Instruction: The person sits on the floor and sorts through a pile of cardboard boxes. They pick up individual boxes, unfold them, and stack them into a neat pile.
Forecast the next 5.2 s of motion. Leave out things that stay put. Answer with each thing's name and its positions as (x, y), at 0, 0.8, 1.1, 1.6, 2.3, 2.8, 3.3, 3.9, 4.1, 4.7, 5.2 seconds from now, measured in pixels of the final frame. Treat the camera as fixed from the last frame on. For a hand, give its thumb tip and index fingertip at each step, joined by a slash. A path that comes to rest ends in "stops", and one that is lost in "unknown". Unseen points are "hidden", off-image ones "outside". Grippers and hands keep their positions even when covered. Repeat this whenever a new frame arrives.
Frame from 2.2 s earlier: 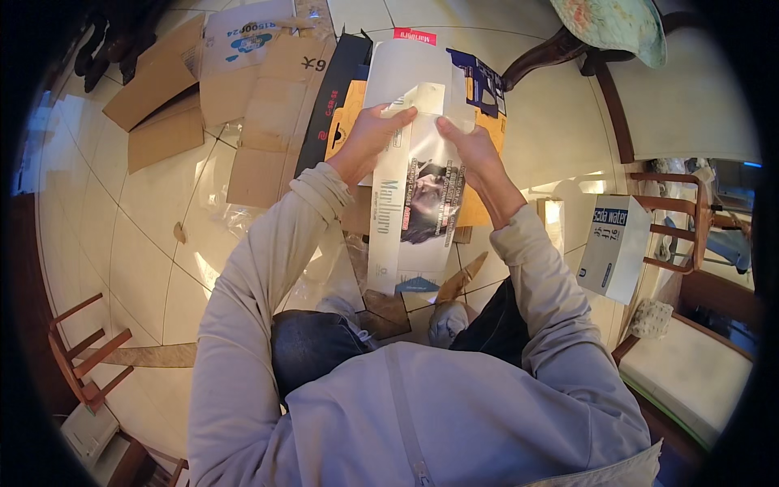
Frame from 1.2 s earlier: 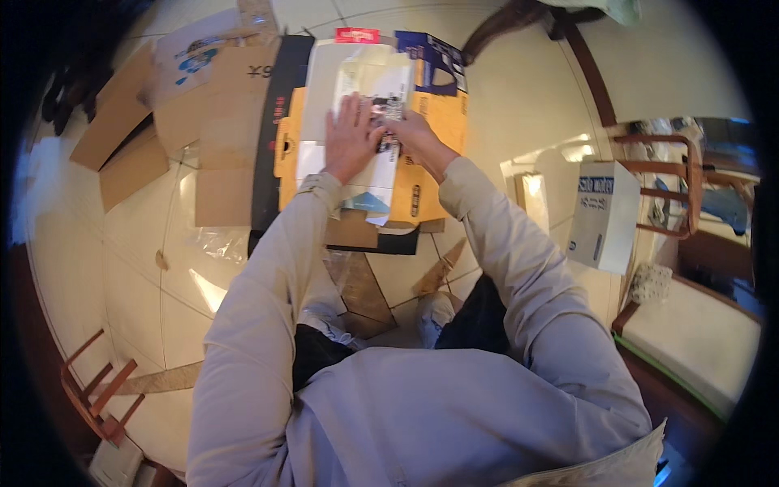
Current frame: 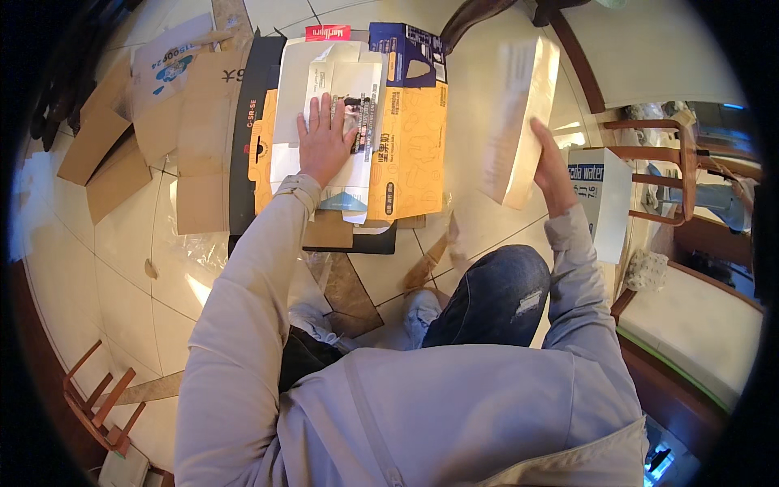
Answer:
flattened white and blue Marlboro carton: (346, 131) (323, 113) stops
gold Marlboro carton: (521, 122) (247, 153) (171, 170) (164, 146) (179, 145) (159, 142) (171, 170) (173, 165) (175, 170) (184, 176) (197, 190)
left hand: (355, 129)/(342, 101) (256, 90)/(291, 72) (172, 119)/(201, 93) (198, 117)/(222, 101) (206, 123)/(233, 107) (195, 127)/(223, 109) (120, 136)/(121, 124) (151, 153)/(143, 116) (153, 152)/(147, 127) (160, 163)/(160, 151) (183, 180)/(183, 185)
right hand: (534, 119)/(515, 117) (290, 121)/(320, 83) (251, 172)/(281, 101) (273, 162)/(279, 112) (256, 170)/(275, 116) (259, 165)/(270, 113) (284, 173)/(278, 121) (344, 94)/(331, 64) (347, 94)/(332, 64) (348, 66)/(340, 53) (329, 79)/(323, 65)

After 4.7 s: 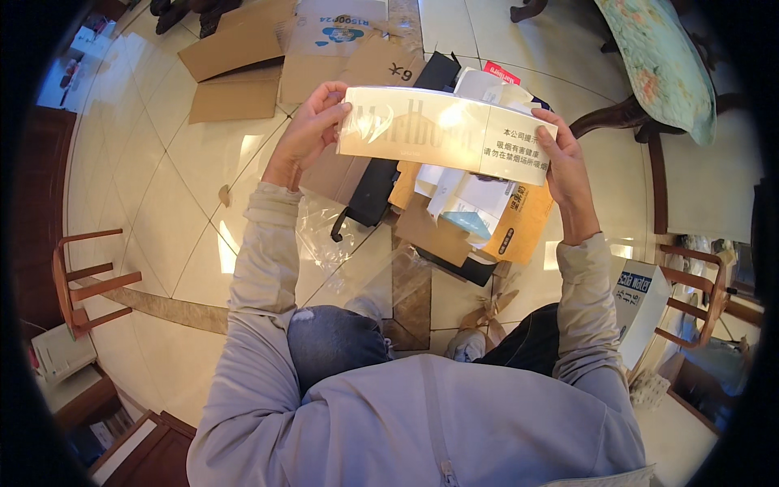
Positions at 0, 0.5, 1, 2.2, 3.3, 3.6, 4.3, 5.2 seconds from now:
gold Marlboro carton: (446, 133) (434, 150) (407, 63) (429, 111) (449, 95) (453, 95) (447, 103) (431, 124)
clear plastic carton wrapper: hidden hidden hidden hidden hidden hidden (447, 103) (431, 124)
left hand: (348, 105)/(348, 95) (354, 132)/(348, 137) (347, 95)/(357, 104) (399, 128)/(400, 130) (386, 126)/(406, 121) (391, 127)/(416, 131) (391, 143)/(401, 144) (353, 149)/(365, 131)
right hand: (538, 127)/(532, 113) (522, 128)/(517, 114) (439, 156)/(459, 114) (448, 140)/(462, 112) (448, 144)/(435, 139) (441, 148)/(435, 154) (500, 116)/(497, 104) (511, 117)/(516, 88)

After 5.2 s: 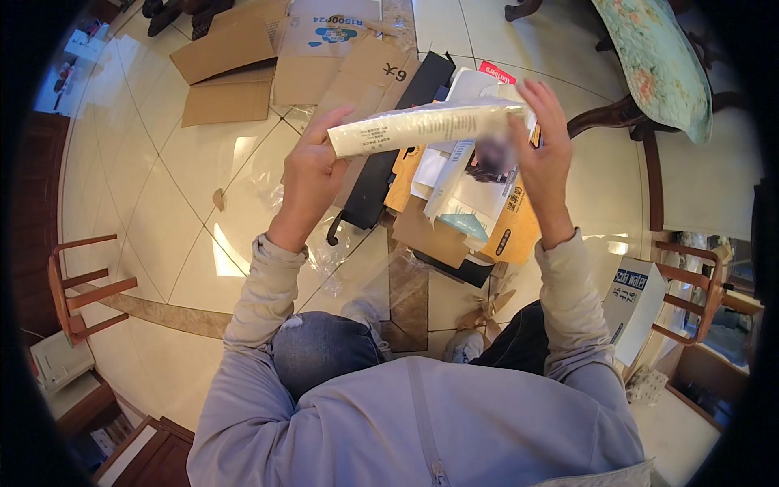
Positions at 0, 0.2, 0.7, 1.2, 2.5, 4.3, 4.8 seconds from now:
gold Marlboro carton: (428, 127) (451, 137) (454, 203) (459, 247) (174, 127) (374, 219) (377, 225)
clear plastic carton wrapper: (428, 127) (451, 137) (458, 203) (466, 246) (424, 153) (365, 280) (365, 280)
left hand: (349, 153)/(361, 134) (374, 150)/(386, 134) (391, 171)/(406, 126) (402, 195)/(426, 168) (143, 187)/(151, 183) (401, 147)/(411, 147) (412, 172)/(399, 135)
right hand: (509, 119)/(515, 89) (428, 172)/(424, 137) (433, 183)/(407, 170) (437, 197)/(435, 192) (489, 207)/(512, 208) (440, 203)/(416, 150) (434, 183)/(414, 154)

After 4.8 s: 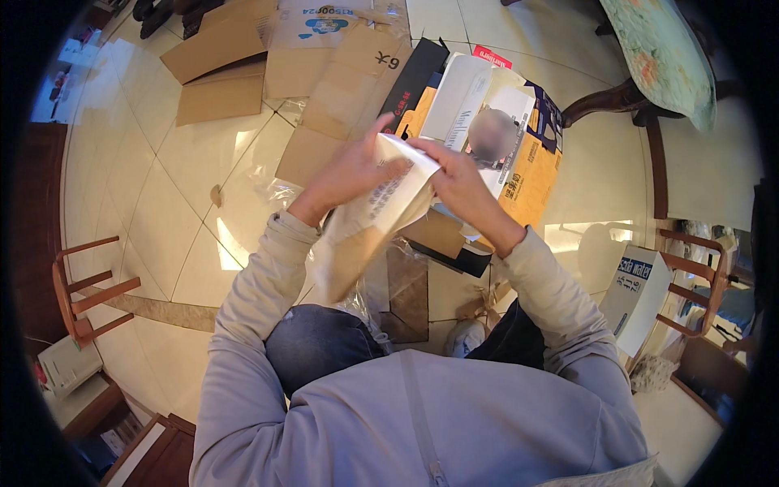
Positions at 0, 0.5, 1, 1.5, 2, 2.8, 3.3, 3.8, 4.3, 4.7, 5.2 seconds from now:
gold Marlboro carton: (369, 217) (393, 160) (390, 161) (365, 168) (379, 156) (366, 148) (357, 158) (329, 194) (353, 216) (377, 207) (373, 203)
left hand: (402, 162)/(389, 125) (416, 183)/(397, 98) (389, 170)/(395, 113) (369, 132)/(356, 91) (386, 124)/(331, 71) (331, 108)/(310, 63) (327, 118)/(279, 70) (266, 123)/(269, 100) (321, 121)/(330, 112) (352, 127)/(342, 106) (347, 138)/(345, 124)
right hand: (426, 172)/(405, 143) (446, 145)/(434, 121) (435, 142)/(425, 120) (430, 128)/(422, 116) (375, 169)/(402, 127) (379, 173)/(370, 156) (388, 163)/(372, 136) (390, 171)/(376, 152) (351, 138)/(347, 106) (385, 119)/(374, 111) (396, 129)/(382, 113)

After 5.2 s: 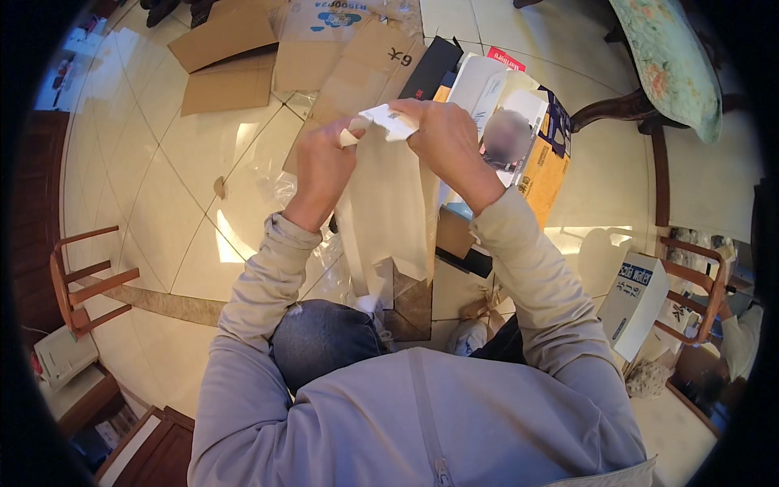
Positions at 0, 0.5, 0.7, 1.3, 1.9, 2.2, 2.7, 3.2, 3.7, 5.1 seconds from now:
gold Marlboro carton: (385, 201) (376, 196) (380, 183) (480, 154) (484, 144) (474, 151) (479, 160) (469, 156) hidden (476, 154)
white and blue soda water box: (632, 303) (632, 303) (632, 303) (632, 303) (632, 303) (632, 303) (660, 311) (633, 305) (630, 299) (624, 240)
left hand: (361, 133)/(359, 119) (334, 125)/(327, 115) (358, 140)/(356, 101) (478, 115)/(467, 99) (503, 173)/(505, 140) (490, 183)/(491, 148) (487, 187)/(489, 153) (483, 185)/(486, 151) unknown
right hand: (411, 127)/(397, 110) (416, 98)/(414, 108) (425, 97)/(416, 93) (508, 130)/(508, 119) (524, 147)/(528, 139) (605, 205)/(613, 198) (624, 310)/(640, 311) (622, 326)/(616, 330) (603, 327)/(600, 330) (639, 282)/(635, 297)

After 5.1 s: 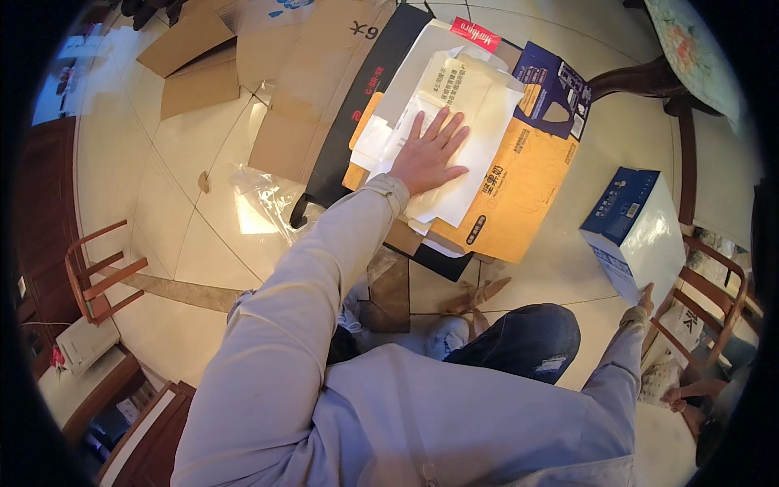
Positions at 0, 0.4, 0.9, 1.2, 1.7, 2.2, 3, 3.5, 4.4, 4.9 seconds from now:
gold Marlboro carton: (450, 134) (435, 134) (442, 133) (446, 132) (453, 130) (427, 133) (427, 133) hidden hidden hidden
white and blue soda water box: (634, 234) (619, 230) (619, 199) (616, 195) (658, 232) (731, 220) hidden hidden hidden hidden
right hand: (648, 280)/(642, 296) (647, 288)/(640, 298) (644, 269)/(634, 268) (632, 252)/(624, 244) (654, 306)/(662, 294) (693, 345)/(707, 329) unknown

